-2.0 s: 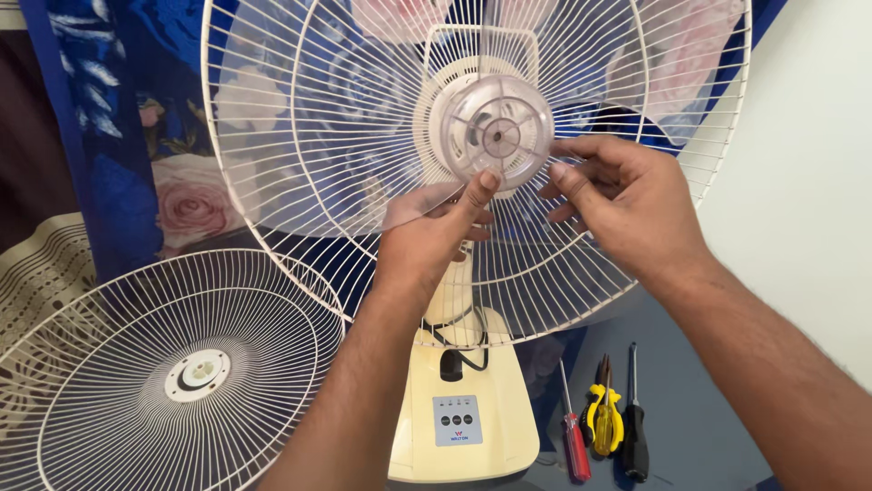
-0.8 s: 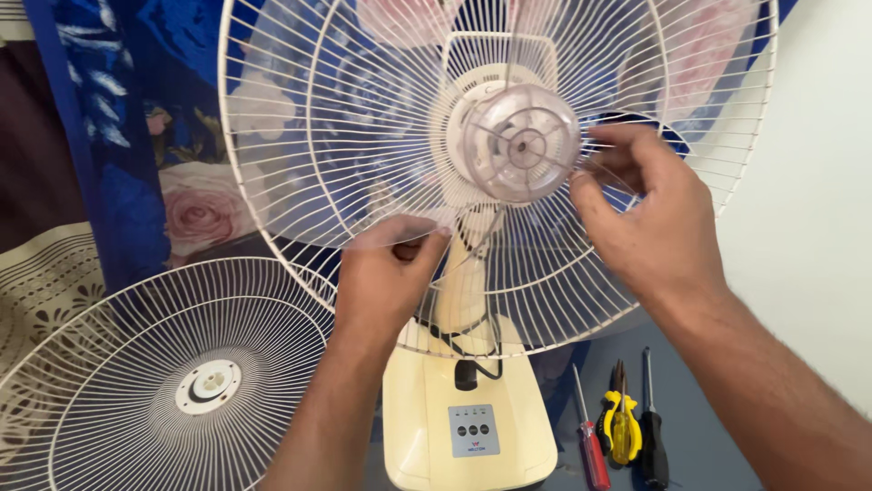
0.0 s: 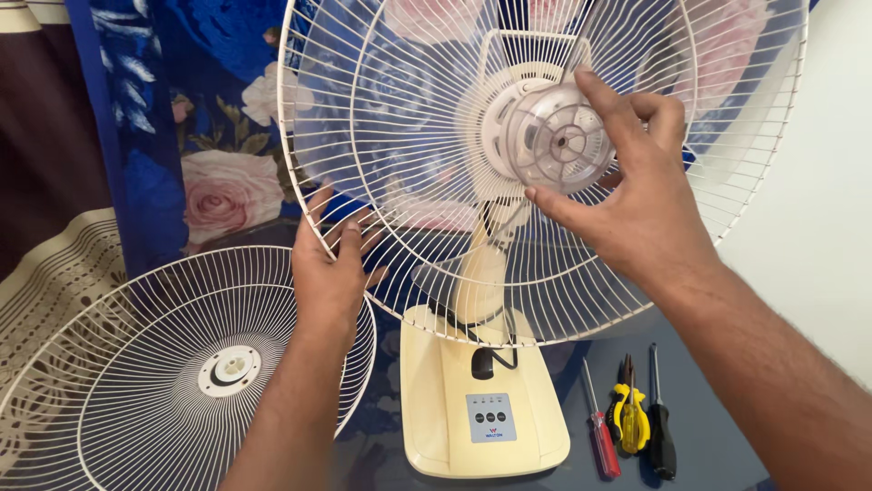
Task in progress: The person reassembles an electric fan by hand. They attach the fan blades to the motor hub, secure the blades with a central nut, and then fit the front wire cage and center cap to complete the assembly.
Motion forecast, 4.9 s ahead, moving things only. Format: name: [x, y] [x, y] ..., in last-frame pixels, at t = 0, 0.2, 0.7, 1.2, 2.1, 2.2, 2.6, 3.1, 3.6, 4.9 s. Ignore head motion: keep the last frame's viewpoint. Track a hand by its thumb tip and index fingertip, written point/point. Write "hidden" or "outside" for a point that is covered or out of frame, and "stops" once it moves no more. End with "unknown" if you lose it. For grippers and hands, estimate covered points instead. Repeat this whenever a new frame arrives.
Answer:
clear plastic fan blade: [561, 140] [562, 140] [561, 138] [545, 139] [543, 139] [549, 141] [544, 140] [533, 133] [538, 135] [544, 150]
cream table fan body with rear cage: [499, 229] [500, 227] [499, 222] [488, 224] [485, 224] [490, 225] [487, 223] [480, 218] [484, 220] [489, 239]
left hand: [356, 222]/[331, 184] [356, 228]/[337, 186] [351, 227]/[336, 185] [340, 232]/[319, 188] [328, 215]/[323, 199] [323, 209]/[332, 203] [265, 188]/[290, 180] [205, 211]/[292, 184] [224, 206]/[296, 189] [384, 24]/[425, 68]
right hand: [537, 202]/[583, 82] [542, 204]/[566, 86] [513, 160]/[611, 102] [497, 174]/[596, 93] [569, 118]/[644, 90] [552, 145]/[627, 82] [581, 149]/[605, 115] [526, 182]/[541, 221] [577, 161]/[592, 175] [481, 144]/[583, 119]

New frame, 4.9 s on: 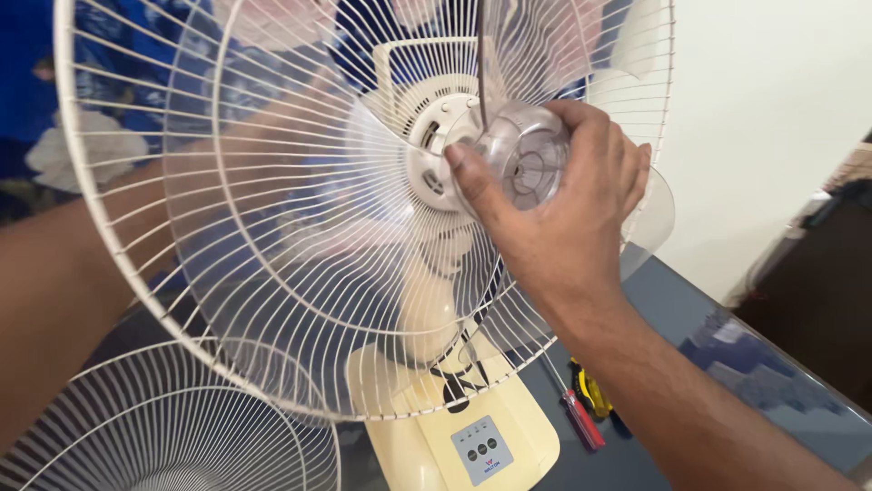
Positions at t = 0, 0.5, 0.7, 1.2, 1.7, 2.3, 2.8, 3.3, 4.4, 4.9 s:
clear plastic fan blade: [522, 164] [512, 169] [519, 173] [508, 166] [497, 149] stops
left hand: [270, 38]/[331, 82] [282, 33]/[326, 66] [277, 35]/[316, 65] [212, 71]/[240, 86] [251, 204]/[264, 232] [509, 285]/[455, 235] [514, 328]/[468, 274] [516, 404]/[469, 370] outside outside
right hand: [456, 174]/[551, 121] [447, 182]/[538, 136] [454, 181]/[545, 134] [535, 144]/[579, 119] [583, 136]/[580, 111] [526, 286]/[511, 250] [570, 238]/[572, 211] [510, 386]/[495, 369] outside outside

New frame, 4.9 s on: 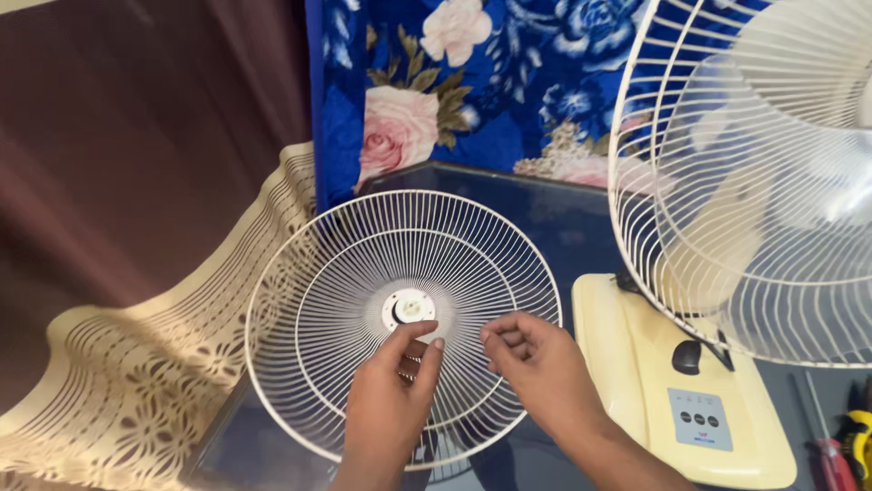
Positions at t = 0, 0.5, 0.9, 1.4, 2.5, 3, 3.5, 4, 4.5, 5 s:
white blade nut: [411, 308] [411, 308] [411, 308] [411, 308] [411, 308] [411, 308] [411, 308] [411, 308] [420, 320] [430, 302]
left hand: [441, 349]/[433, 325] [406, 361]/[403, 342] [441, 310]/[443, 310] [548, 253]/[514, 294] outside [560, 290]/[549, 285] [429, 315]/[412, 276] [417, 341]/[409, 313] [420, 344]/[416, 312] [435, 322]/[417, 295]
right hand: [486, 339]/[483, 339] [460, 352]/[466, 387] [463, 328]/[462, 356] outside/[798, 326] outside [573, 293]/[570, 297] [460, 294]/[454, 290] [444, 326]/[449, 310] [423, 333]/[423, 319] [451, 310]/[452, 300]

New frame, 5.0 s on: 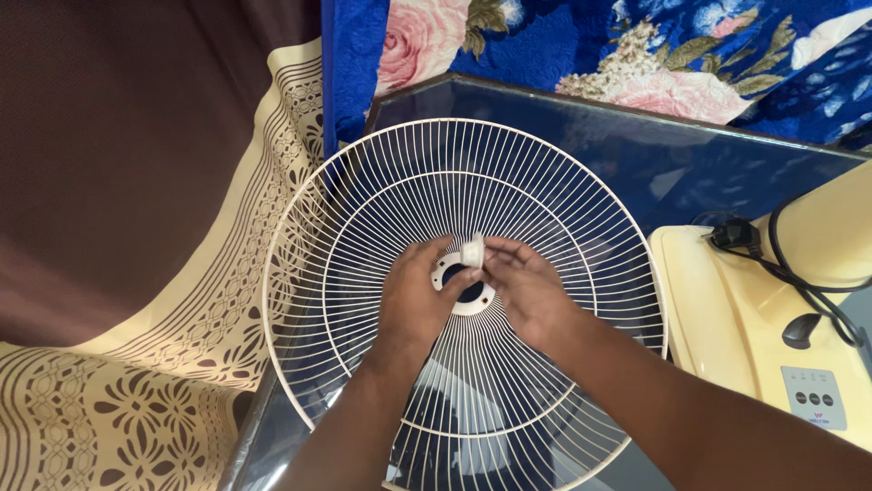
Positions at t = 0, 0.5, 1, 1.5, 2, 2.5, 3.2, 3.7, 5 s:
white blade nut: [473, 252] [519, 260] [657, 276] outside hidden hidden hidden hidden hidden
left hand: [479, 276]/[449, 241] [530, 292]/[503, 235] [611, 298]/[581, 230] outside outside outside outside outside outside
right hand: [488, 256]/[485, 243] [520, 273]/[515, 248] [634, 265]/[611, 234] outside outside outside unknown

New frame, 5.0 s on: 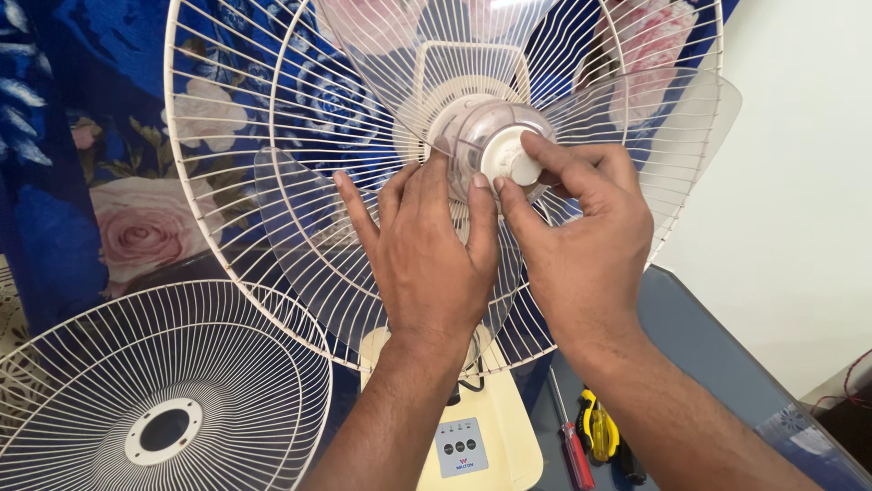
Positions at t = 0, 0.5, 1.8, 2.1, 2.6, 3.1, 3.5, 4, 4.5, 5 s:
clear plastic fan blade: [496, 150] [499, 148] [495, 160] [509, 157] [508, 164] [512, 158] stops
white blade nut: [515, 161] [518, 157] [510, 166] [526, 165] [528, 178] [528, 170] [527, 172] [530, 164] stops
left hand: [482, 184]/[437, 153] [486, 187]/[437, 149] [492, 180]/[432, 151] [499, 178]/[442, 148] [498, 192]/[447, 155] [495, 187]/[444, 154] [497, 186]/[443, 157] [484, 180]/[443, 144] [492, 184]/[440, 137] [491, 187]/[444, 140]
right hand: [502, 188]/[524, 138] [495, 166]/[533, 173] [533, 156]/[567, 160] [536, 209]/[546, 139] [530, 215]/[522, 164] [525, 211]/[541, 158] [520, 207]/[544, 164] [510, 172]/[550, 183] [505, 162]/[558, 148] [505, 188]/[518, 152]

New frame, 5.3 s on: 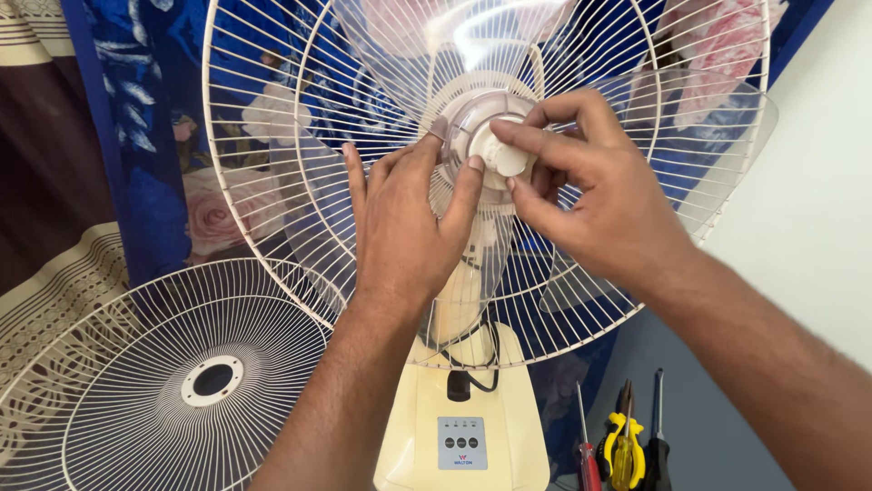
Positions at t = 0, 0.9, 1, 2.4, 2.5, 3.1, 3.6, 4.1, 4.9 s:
left hand: [478, 170]/[437, 134] [475, 169]/[436, 140] [472, 170]/[438, 142] [514, 186]/[475, 101] [512, 180]/[475, 100] [503, 181]/[467, 105] [502, 177]/[466, 105] stops
right hand: [515, 189]/[495, 134] [498, 185]/[514, 142] [495, 184]/[518, 149] [505, 118]/[499, 189] [503, 119]/[502, 194] [524, 197]/[513, 123] [507, 199]/[503, 146] [490, 189]/[526, 163] [501, 211]/[493, 130]

